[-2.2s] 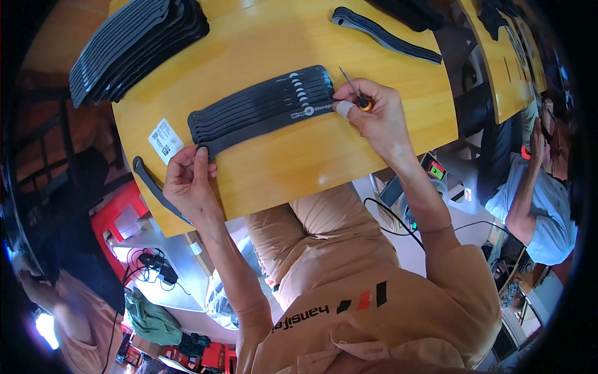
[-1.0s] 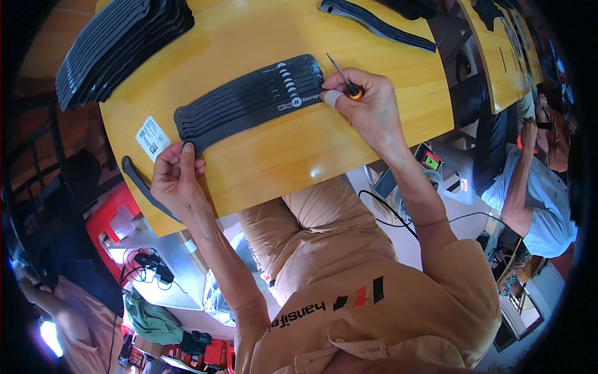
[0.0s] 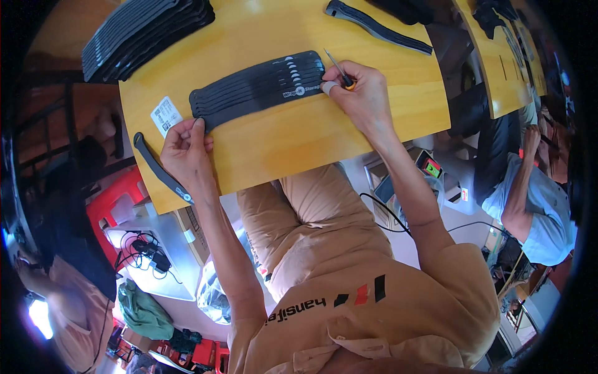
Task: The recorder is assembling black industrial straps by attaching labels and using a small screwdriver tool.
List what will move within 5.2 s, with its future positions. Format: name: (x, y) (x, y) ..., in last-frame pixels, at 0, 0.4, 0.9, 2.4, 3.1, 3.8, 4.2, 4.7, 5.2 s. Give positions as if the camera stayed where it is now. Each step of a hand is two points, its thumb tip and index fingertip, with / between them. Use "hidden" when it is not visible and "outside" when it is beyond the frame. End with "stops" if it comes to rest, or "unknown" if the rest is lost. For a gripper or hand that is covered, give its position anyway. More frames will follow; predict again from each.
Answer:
small orange-handled screwdriver: (345, 78) (337, 70) (344, 66) (372, 64) (297, 237) (284, 248) (276, 254) (275, 246) (281, 248)
black strap with white logo: (159, 170) (159, 170) (159, 170) (164, 165) (216, 211) (203, 230) (193, 245) (189, 249) (197, 243)
left hand: (199, 120)/(196, 121) (200, 116)/(196, 120) (194, 118)/(189, 118) (182, 184)/(162, 186) (227, 221)/(228, 211) (217, 248)/(226, 231) (214, 261)/(215, 242) (224, 258)/(216, 241) (228, 251)/(223, 233)
right hand: (329, 84)/(330, 81) (329, 80)/(328, 77) (344, 73)/(341, 70) (373, 71)/(375, 64) (284, 237)/(263, 232) (292, 250)/(260, 246) (297, 248)/(255, 251) (305, 238)/(258, 243) (303, 241)/(260, 245)

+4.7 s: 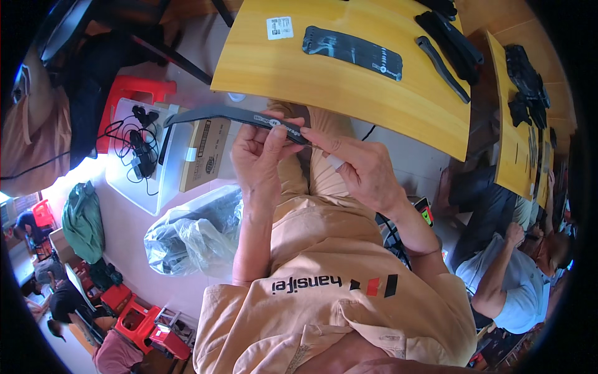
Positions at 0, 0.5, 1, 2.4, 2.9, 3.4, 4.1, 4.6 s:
small orange-handled screwdriver: (322, 151) (332, 149) (335, 148) hidden hidden hidden hidden (348, 188)
black strap with white logo: (237, 114) (247, 115) (246, 115) (247, 124) (248, 108) (252, 87) (242, 83) (255, 76)
left hand: (281, 125)/(280, 113) (286, 124)/(287, 113) (294, 124)/(289, 114) (293, 126)/(284, 117) (314, 130)/(313, 132) (309, 131)/(310, 138) (302, 125)/(301, 136) (298, 123)/(298, 139)
right hand: (348, 160)/(314, 135) (348, 158)/(323, 130) (352, 157)/(324, 130) (344, 151)/(318, 125) (337, 144)/(317, 121) (333, 150)/(317, 128) (327, 149)/(312, 119) (328, 156)/(303, 130)

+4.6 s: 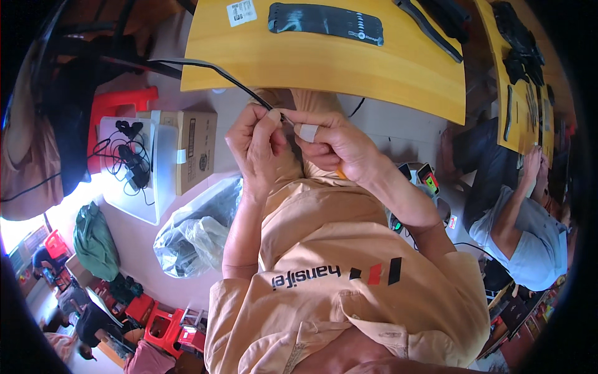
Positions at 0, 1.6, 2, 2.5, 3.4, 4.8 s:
small orange-handled screwdriver: (338, 171) hidden (353, 164) (304, 122) hidden (428, 46)
black strap with white logo: (218, 69) (218, 63) (212, 69) (227, 60) (200, 98) (262, 117)
left hand: (272, 110)/(276, 127) (285, 104)/(280, 115) (283, 115)/(275, 128) (283, 109)/(283, 128) (209, 122)/(216, 138) (281, 171)/(280, 189)
right hand: (311, 139)/(280, 116) (313, 121)/(291, 100) (322, 135)/(290, 114) (313, 137)/(290, 104) (371, 108)/(352, 79) (299, 182)/(300, 182)

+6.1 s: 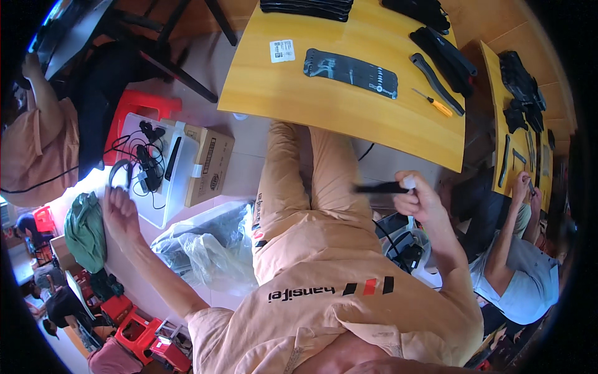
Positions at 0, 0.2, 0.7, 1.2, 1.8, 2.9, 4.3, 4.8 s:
black strap with white logo: (121, 165) (138, 116) (255, 72) stops
black strap with white logo: (378, 188) (373, 197) (346, 202) (352, 177) (314, 173) (345, 93) stops
left hand: (108, 188)/(113, 192) (130, 139)/(144, 138) (241, 100)/(253, 103) (244, 105)/(227, 110) (324, 167)/(335, 172) (297, 80)/(295, 79) (302, 77)/(299, 74) (302, 77)/(299, 74)
right hand: (405, 172)/(405, 184) (383, 190)/(391, 197) (364, 203)/(374, 211) (368, 204)/(375, 204) (362, 198)/(361, 187) (394, 114)/(393, 109) stops

